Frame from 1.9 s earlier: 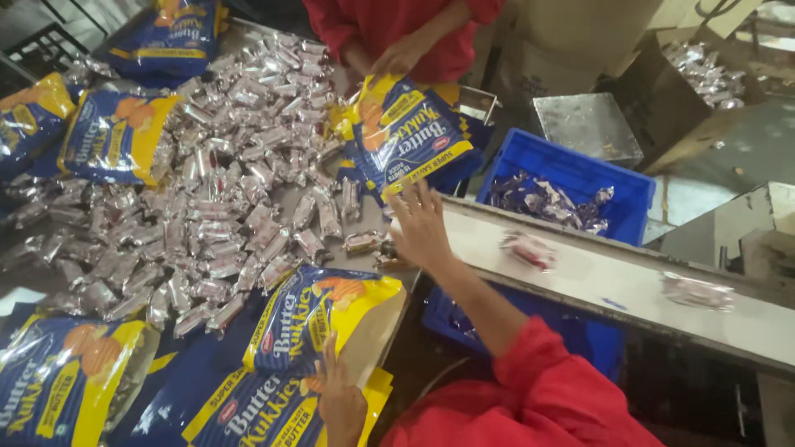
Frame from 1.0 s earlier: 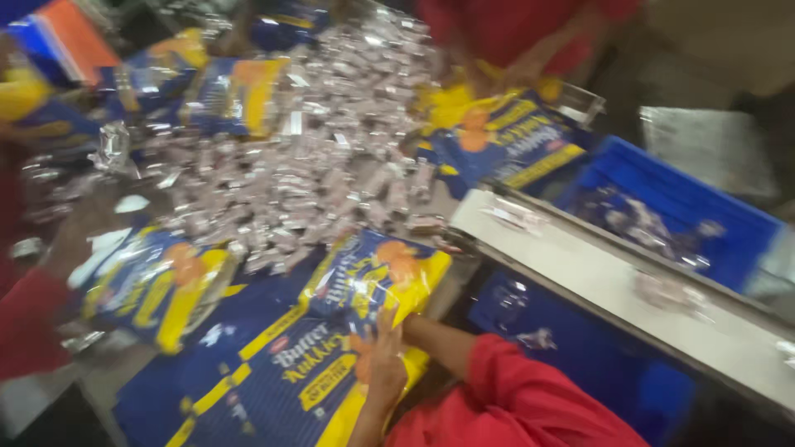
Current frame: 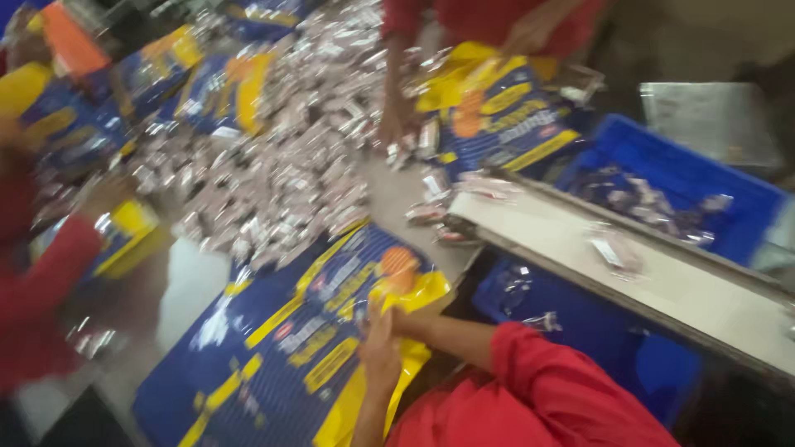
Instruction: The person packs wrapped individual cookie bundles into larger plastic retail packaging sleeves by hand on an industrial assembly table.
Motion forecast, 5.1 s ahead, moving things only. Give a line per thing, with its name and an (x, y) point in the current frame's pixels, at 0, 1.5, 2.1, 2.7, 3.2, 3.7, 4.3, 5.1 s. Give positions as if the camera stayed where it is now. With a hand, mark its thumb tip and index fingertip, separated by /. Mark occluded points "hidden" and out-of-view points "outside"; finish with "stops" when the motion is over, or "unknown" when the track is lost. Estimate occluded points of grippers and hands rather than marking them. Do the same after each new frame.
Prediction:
blue and yellow cookie sleeve: (373, 273) (379, 284) (378, 291) (351, 295) (353, 301) (349, 290) (352, 294) (276, 343)
silver wrapped cookie packet: hidden hidden (768, 316) (562, 238) (431, 326) (401, 333) (442, 314) hidden
left hand: (395, 345)/(394, 312) (388, 354)/(386, 315) (403, 360)/(408, 339) (393, 366)/(384, 335) (386, 363)/(385, 320) (385, 356)/(384, 324) (399, 338)/(396, 309) (385, 386)/(385, 382)
right hand: (394, 297)/(372, 294) (581, 262)/(604, 217) (413, 356)/(396, 333) (571, 240)/(566, 212) (446, 353)/(432, 321) (418, 322)/(410, 304) (457, 298)/(454, 297) (346, 347)/(324, 321)

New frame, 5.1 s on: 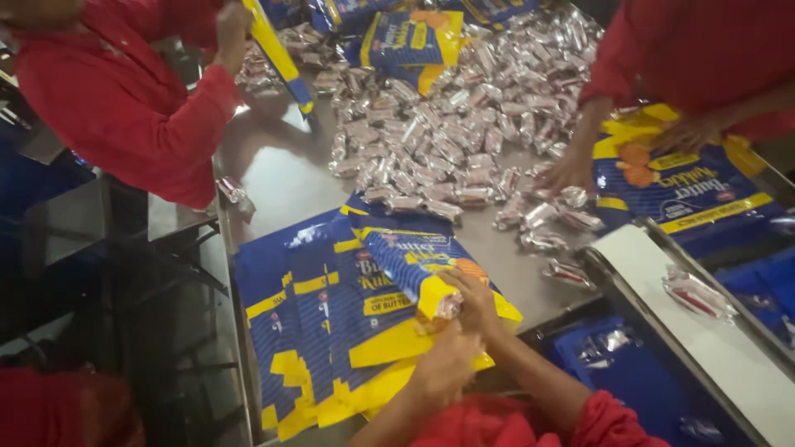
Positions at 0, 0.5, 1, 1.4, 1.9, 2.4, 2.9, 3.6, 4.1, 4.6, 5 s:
blue and yellow cookie sleeve: (422, 267) (326, 191) (304, 104) stops
blue and yellow cookie sleeve: (379, 292) (379, 292) (430, 265) (429, 285) (435, 284) (440, 279) (443, 266) (495, 262) (499, 267) (508, 257) (478, 260)
silver wrapped cookie packet: hidden hidden outside (681, 298) (528, 298) (535, 245) (456, 313) hidden hidden hidden hidden
silver wrapped cookie packet: hidden hidden hidden hidden hidden hidden hidden (761, 387) (658, 307) (504, 303) hidden
left hand: (462, 362)/(464, 359) (419, 357)/(430, 332) (425, 336)/(431, 326) (429, 334)/(422, 331) (436, 361)/(442, 353) (414, 335)/(420, 325) (449, 325)/(457, 303) (468, 340)/(488, 319) (469, 317)/(475, 289) (473, 308)/(490, 260) (475, 330)/(505, 317)
right hand: (441, 309)/(439, 275) (349, 254)/(336, 229) (609, 261)/(628, 246) (654, 313)/(680, 290) (508, 320)/(517, 289) (517, 270)/(542, 233) (446, 321)/(442, 272) (473, 292)/(475, 273) (653, 324)/(680, 299) (523, 333)/(507, 294) (445, 292)/(434, 263)

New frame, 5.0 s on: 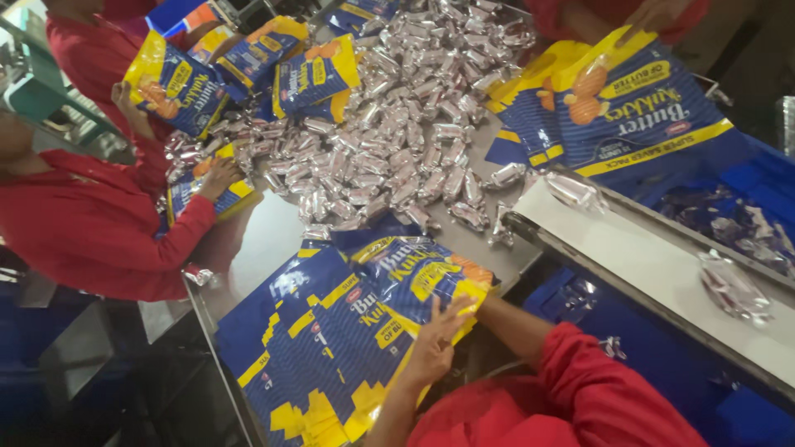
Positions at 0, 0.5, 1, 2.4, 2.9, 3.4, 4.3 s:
blue and yellow cookie sleeve: (420, 276) (429, 283) (434, 277) (453, 259) (470, 265) (451, 269) (451, 269)
silver wrapped cookie packet: hidden hidden hidden hidden hidden outside (578, 197)
left hand: (451, 336)/(472, 314) (427, 364)/(443, 336) (440, 352)/(455, 327) (439, 330)/(437, 279) (480, 347)/(494, 313) (440, 334)/(448, 303) (438, 333)/(442, 284)
right hand: (412, 311)/(396, 287) (423, 299)/(410, 282) (428, 299)/(422, 281) (516, 323)/(497, 285) (450, 306)/(445, 282) (508, 241)/(506, 225) (566, 216)/(574, 186)

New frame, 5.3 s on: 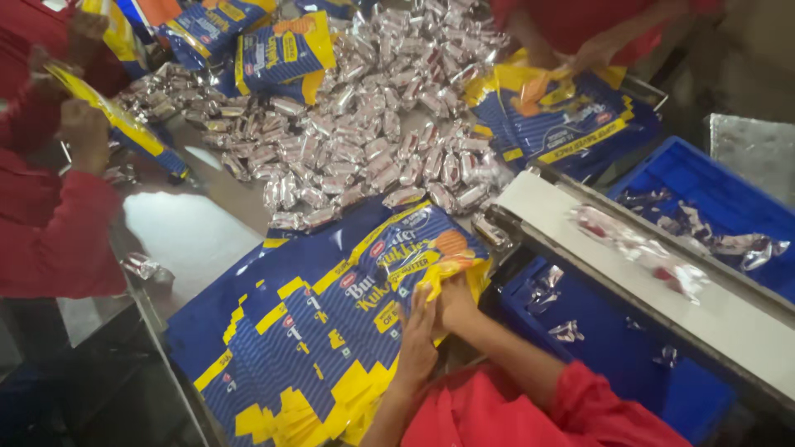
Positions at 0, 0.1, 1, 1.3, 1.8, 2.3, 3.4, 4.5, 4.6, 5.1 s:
blue and yellow cookie sleeve: (420, 255) (421, 253) (423, 254) (411, 253) (421, 249) (428, 251) (425, 259) (400, 274) (381, 268) (376, 269)
bunch of silver cookie packets: hidden hidden hidden (447, 172) (570, 124) (501, 179) hidden hidden hidden hidden
silver wrapped cookie packet: hidden hidden hidden hidden hidden hidden hidden (660, 244) (660, 244) (656, 220)
left hand: (427, 329)/(434, 296) (422, 328)/(426, 293) (420, 330)/(430, 296) (420, 334)/(430, 304) (415, 325)/(421, 291) (417, 310)/(426, 272) (412, 333)/(421, 303) (420, 349)/(430, 321) (419, 350)/(434, 324) (408, 341)/(414, 312)
right hand: (427, 298)/(426, 271) (429, 303)/(426, 277) (482, 273)/(483, 272) (441, 166)/(446, 160) (563, 129)/(569, 115) (501, 210)/(517, 186) (480, 299)/(475, 285) (431, 298)/(435, 273) (413, 286)/(418, 262) (583, 240)/(589, 214)

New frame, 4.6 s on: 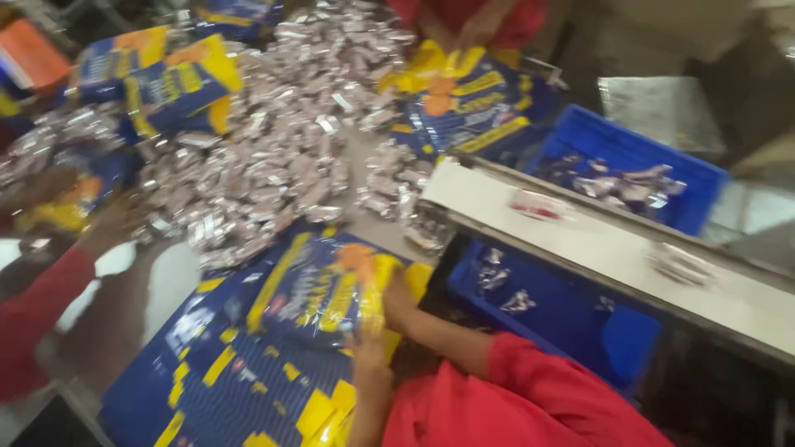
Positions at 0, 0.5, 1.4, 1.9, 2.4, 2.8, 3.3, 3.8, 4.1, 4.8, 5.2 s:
blue and yellow cookie sleeve: (325, 288) (340, 278) (310, 284) (303, 269) (249, 308) (238, 310) (220, 307) (91, 354) (99, 264) outside outside
blue and yellow cookie sleeve: (316, 310) (316, 310) (316, 310) (316, 310) (316, 310) (316, 310) (316, 310) (316, 310) (316, 310) (315, 315) (307, 324)
silver wrapped cookie packet: (538, 206) (539, 189) hidden hidden hidden hidden hidden hidden hidden hidden hidden
silver wrapped cookie packet: hidden hidden hidden (580, 203) (366, 303) (367, 304) hidden hidden hidden hidden hidden
left hand: (381, 360)/(389, 330) (372, 353)/(371, 323) (368, 349)/(367, 320) (353, 348)/(353, 318) (353, 336)/(346, 303) (351, 346)/(341, 314) (336, 343)/(340, 328) (362, 358)/(359, 350) (370, 363)/(347, 329) (349, 372)/(350, 364) (352, 378)/(344, 365)
right hand: (359, 299)/(360, 274) (502, 217)/(501, 192) (346, 347)/(333, 326) (557, 225)/(547, 207) (370, 311)/(360, 295) (350, 356)/(324, 334) (345, 337)/(335, 327) (284, 349)/(254, 334) (220, 325)/(183, 322) (415, 231)/(431, 211) (403, 237)/(407, 217)

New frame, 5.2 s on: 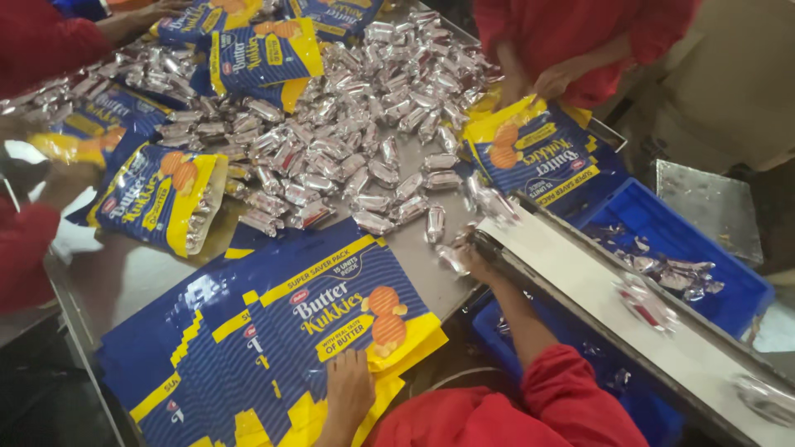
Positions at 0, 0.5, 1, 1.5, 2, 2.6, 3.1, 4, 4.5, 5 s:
blue and yellow cookie sleeve: (338, 310) (358, 316) (368, 319) (361, 322) (352, 301) (417, 309) (391, 274) (401, 285) (418, 291) (400, 280)
bunch of silver cookie packets: (455, 257) (427, 271) (425, 250) (373, 251) (407, 324) hidden hidden hidden hidden hidden
left hand: (368, 374)/(364, 360) (380, 387)/(370, 382) (389, 370)/(382, 361) (407, 381)/(407, 372) (357, 360)/(354, 329) (442, 378)/(458, 360) (384, 337)/(391, 316) (419, 356)/(445, 327) (402, 373)/(426, 347) (381, 348)/(388, 315)
right hand: (448, 253)/(455, 235) (422, 306)/(428, 253) (420, 288)/(431, 229) (367, 283)/(375, 242) (417, 358)/(405, 302) (382, 322)/(375, 294) (566, 279)/(575, 257) (396, 315)/(389, 289) (395, 321)/(395, 306) (449, 331)/(457, 328)

